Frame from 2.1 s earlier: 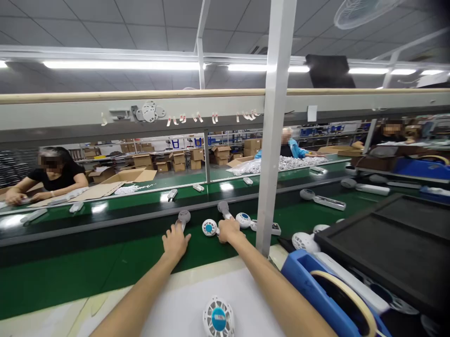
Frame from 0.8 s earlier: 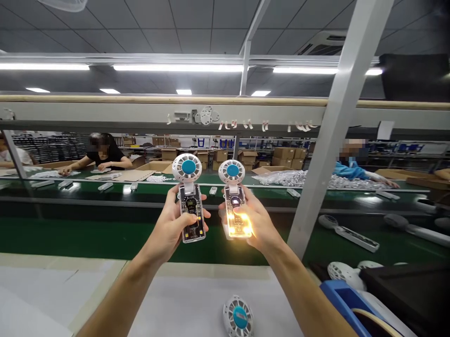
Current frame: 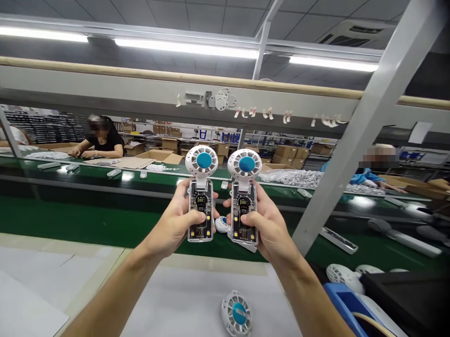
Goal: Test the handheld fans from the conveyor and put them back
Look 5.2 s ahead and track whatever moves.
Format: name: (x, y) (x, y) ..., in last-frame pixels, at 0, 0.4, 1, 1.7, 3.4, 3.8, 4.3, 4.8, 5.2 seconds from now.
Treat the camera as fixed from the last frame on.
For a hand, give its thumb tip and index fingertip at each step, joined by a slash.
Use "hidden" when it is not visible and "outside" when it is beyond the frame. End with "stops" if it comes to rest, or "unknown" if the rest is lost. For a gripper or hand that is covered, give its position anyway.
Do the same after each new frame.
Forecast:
white handheld fan with teal center: (201, 195) (198, 193) (188, 193) (182, 196) hidden (191, 225) (161, 220) stops
white handheld fan with teal center: (244, 197) (237, 197) (230, 199) (233, 200) (249, 212) (223, 225) (181, 233) stops
white handheld fan with teal center: (258, 214) (258, 214) (258, 214) (258, 214) (258, 214) (258, 214) (123, 201) (67, 184) (137, 173)
white handheld fan with teal center: (229, 232) (229, 232) (229, 232) (229, 232) (229, 232) (229, 232) (229, 232) (120, 221) (215, 190)
left hand: (211, 213)/(201, 181) (210, 211)/(201, 180) (209, 211)/(199, 180) (207, 210)/(200, 182) (210, 210)/(205, 211) (200, 217)/(194, 214) (134, 198)/(129, 196) (102, 176)/(107, 179) (156, 185)/(152, 167)
right hand: (240, 214)/(242, 176) (237, 215)/(238, 178) (238, 216)/(235, 180) (238, 212)/(237, 182) (237, 200)/(241, 200) (224, 223)/(223, 220) (152, 229)/(154, 224) (139, 232)/(143, 225) (215, 204)/(211, 196)

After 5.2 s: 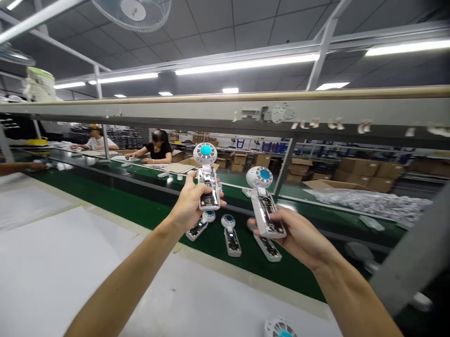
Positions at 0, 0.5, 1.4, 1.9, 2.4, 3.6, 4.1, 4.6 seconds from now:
white handheld fan with teal center: (207, 176) hidden hidden (279, 197) (259, 195) (252, 201) (200, 194) (221, 204)
white handheld fan with teal center: (264, 201) (287, 200) (289, 202) (288, 205) (286, 205) (290, 205) (316, 215) (344, 225)
left hand: (211, 188)/(207, 173) (255, 214)/(237, 177) (256, 216)/(240, 180) (256, 222)/(241, 181) (250, 211)/(240, 182) (255, 207)/(241, 190) (215, 186)/(208, 186) (232, 204)/(228, 202)
right hand: (265, 215)/(259, 207) (288, 220)/(284, 198) (282, 223)/(282, 191) (280, 225)/(278, 193) (280, 221)/(278, 193) (283, 215)/(278, 196) unknown

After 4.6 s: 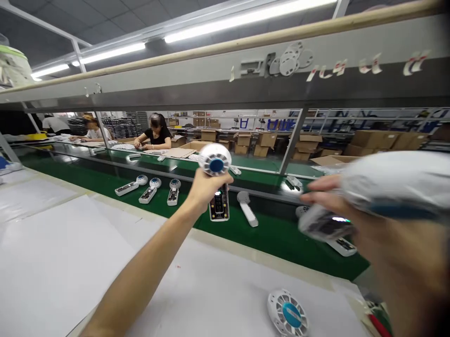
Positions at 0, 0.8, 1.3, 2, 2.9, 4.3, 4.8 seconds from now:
white handheld fan with teal center: (217, 183) (124, 182) stops
white handheld fan with teal center: (366, 197) (212, 193) (156, 192) stops
white handheld fan with teal center: (174, 192) (174, 192) (152, 184) (239, 148) (240, 155) hidden (163, 159)
white handheld fan with teal center: (247, 209) (247, 209) (201, 196) (291, 157) (297, 158) (307, 161) (289, 183)
left hand: (232, 182)/(227, 181) (179, 190)/(174, 184) (174, 181)/(172, 183) (255, 171)/(242, 147) (254, 185)/(238, 150) (251, 187)/(238, 155) (228, 173)/(216, 164)
right hand: (295, 192)/(299, 188) (232, 204)/(235, 205) (205, 199)/(208, 200) (280, 185)/(286, 160) (285, 192)/(293, 153) (289, 186)/(297, 151) unknown

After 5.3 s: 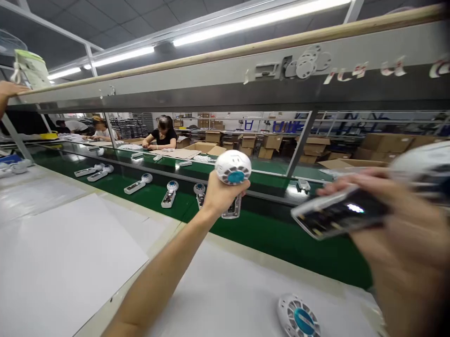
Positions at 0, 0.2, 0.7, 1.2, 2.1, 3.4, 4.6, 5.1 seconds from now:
white handheld fan with teal center: (233, 183) (249, 211) (119, 181) stops
white handheld fan with teal center: (305, 194) (300, 200) (287, 230) (143, 191) stops
white handheld fan with teal center: (200, 194) (200, 194) (200, 194) (197, 194) hidden hidden hidden (278, 190)
left hand: (250, 184)/(245, 183) (256, 202)/(251, 201) (221, 199)/(215, 195) (197, 185)/(195, 188) (291, 212)/(278, 175) (291, 223)/(278, 179) (287, 212)/(275, 182) unknown

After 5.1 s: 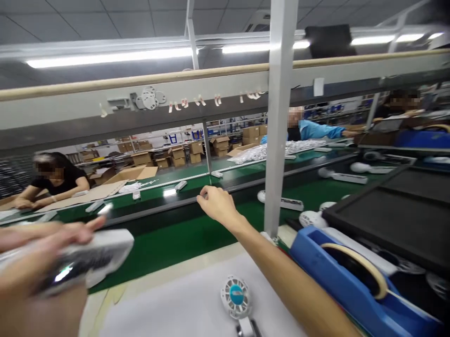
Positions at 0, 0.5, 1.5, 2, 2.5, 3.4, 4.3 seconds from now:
white handheld fan with teal center: (149, 214) (141, 220) outside stops
right hand: (202, 197)/(201, 197) (233, 204)/(237, 195) unknown

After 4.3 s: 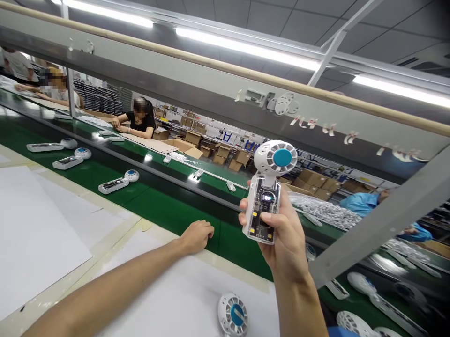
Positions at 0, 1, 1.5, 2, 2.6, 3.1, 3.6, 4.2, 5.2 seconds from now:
white handheld fan with teal center: (269, 192) hidden (247, 221) (242, 220) (195, 215) stops
white handheld fan with teal center: (329, 279) (329, 279) (329, 279) (329, 279) (329, 279) (247, 235) (215, 212) (213, 194) (221, 180)
white handheld fan with teal center: (378, 301) (378, 301) (378, 301) (378, 301) (378, 301) (378, 301) (378, 301) (254, 238) (256, 193)
left hand: (204, 234)/(210, 240) (206, 233)/(210, 238) (204, 232)/(211, 237) (210, 229)/(218, 220) (213, 240)/(217, 231) (209, 237)/(214, 239) (211, 205)/(207, 205) (219, 197)/(222, 194) (230, 198)/(222, 170)
right hand: (261, 210)/(260, 179) (282, 202)/(263, 193) unknown

